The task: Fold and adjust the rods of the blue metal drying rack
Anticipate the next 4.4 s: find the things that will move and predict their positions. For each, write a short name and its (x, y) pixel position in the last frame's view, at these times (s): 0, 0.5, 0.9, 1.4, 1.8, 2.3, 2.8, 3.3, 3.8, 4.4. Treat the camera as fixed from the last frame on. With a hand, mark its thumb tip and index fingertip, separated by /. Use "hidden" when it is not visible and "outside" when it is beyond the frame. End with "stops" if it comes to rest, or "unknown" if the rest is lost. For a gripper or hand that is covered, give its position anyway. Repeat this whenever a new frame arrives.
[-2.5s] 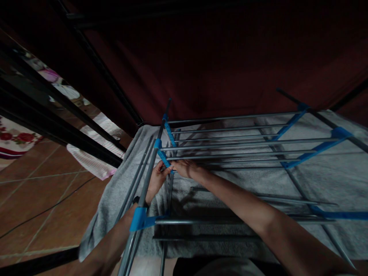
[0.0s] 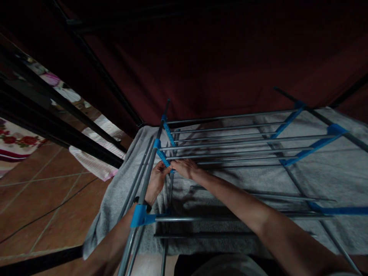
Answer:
left hand: (173, 167)/(170, 164) (172, 169)/(170, 165) (173, 168)/(170, 165) (172, 167)/(171, 164) (172, 167)/(171, 164) (172, 168)/(171, 165) (173, 168)/(171, 166) (173, 167)/(170, 165) (173, 167)/(170, 165) (173, 175)/(171, 172)
right hand: (173, 168)/(172, 169) (171, 169)/(170, 168) (173, 169)/(172, 167) (173, 168)/(171, 167) (172, 169)/(170, 168) (171, 170)/(171, 170) (174, 170)/(173, 166) (190, 166)/(191, 164) (190, 166)/(191, 165) (221, 173)/(215, 171)

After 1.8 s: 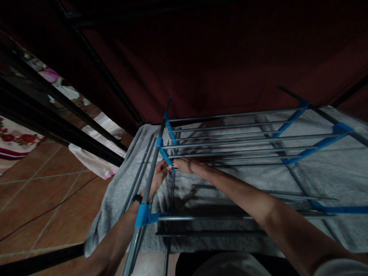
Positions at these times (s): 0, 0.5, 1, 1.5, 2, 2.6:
left hand: (174, 166)/(173, 162) (174, 166)/(173, 163) (175, 167)/(173, 164) (175, 165)/(171, 164) (175, 166)/(171, 164) (175, 173)/(172, 171)
right hand: (173, 167)/(172, 166) (173, 168)/(172, 168) (175, 168)/(175, 165) (192, 165)/(193, 163) (191, 165)/(192, 163) (222, 172)/(217, 170)

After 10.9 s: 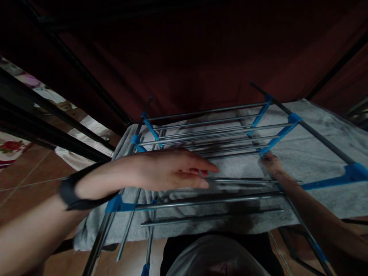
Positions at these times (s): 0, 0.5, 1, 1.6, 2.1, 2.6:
left hand: (207, 187)/(208, 171) (141, 161)/(140, 158) unknown
right hand: (263, 161)/(263, 160) (251, 164)/(248, 162) (195, 167)/(189, 164) (188, 167)/(186, 166) (188, 167)/(186, 165) (196, 168)/(190, 163)

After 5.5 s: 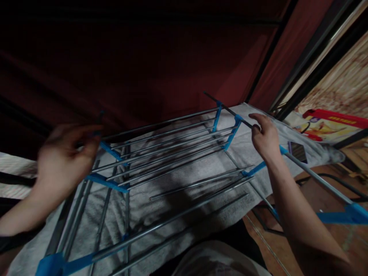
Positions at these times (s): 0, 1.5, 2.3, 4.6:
left hand: (112, 134)/(117, 126) (219, 131)/(222, 129) (217, 131)/(222, 128) (212, 134)/(215, 132)
right hand: (251, 129)/(246, 117) (239, 123)/(234, 117) (238, 125)/(234, 117) (242, 127)/(238, 118)

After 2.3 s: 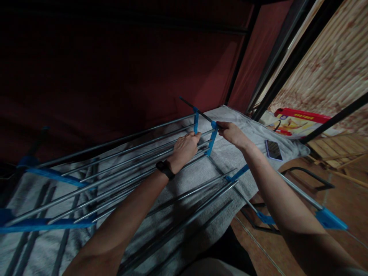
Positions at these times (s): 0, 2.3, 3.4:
blue and grey metal drying rack: (161, 174) (156, 179) (150, 187)
left hand: (195, 141)/(200, 137) (191, 144)/(194, 141) (194, 146)/(194, 138)

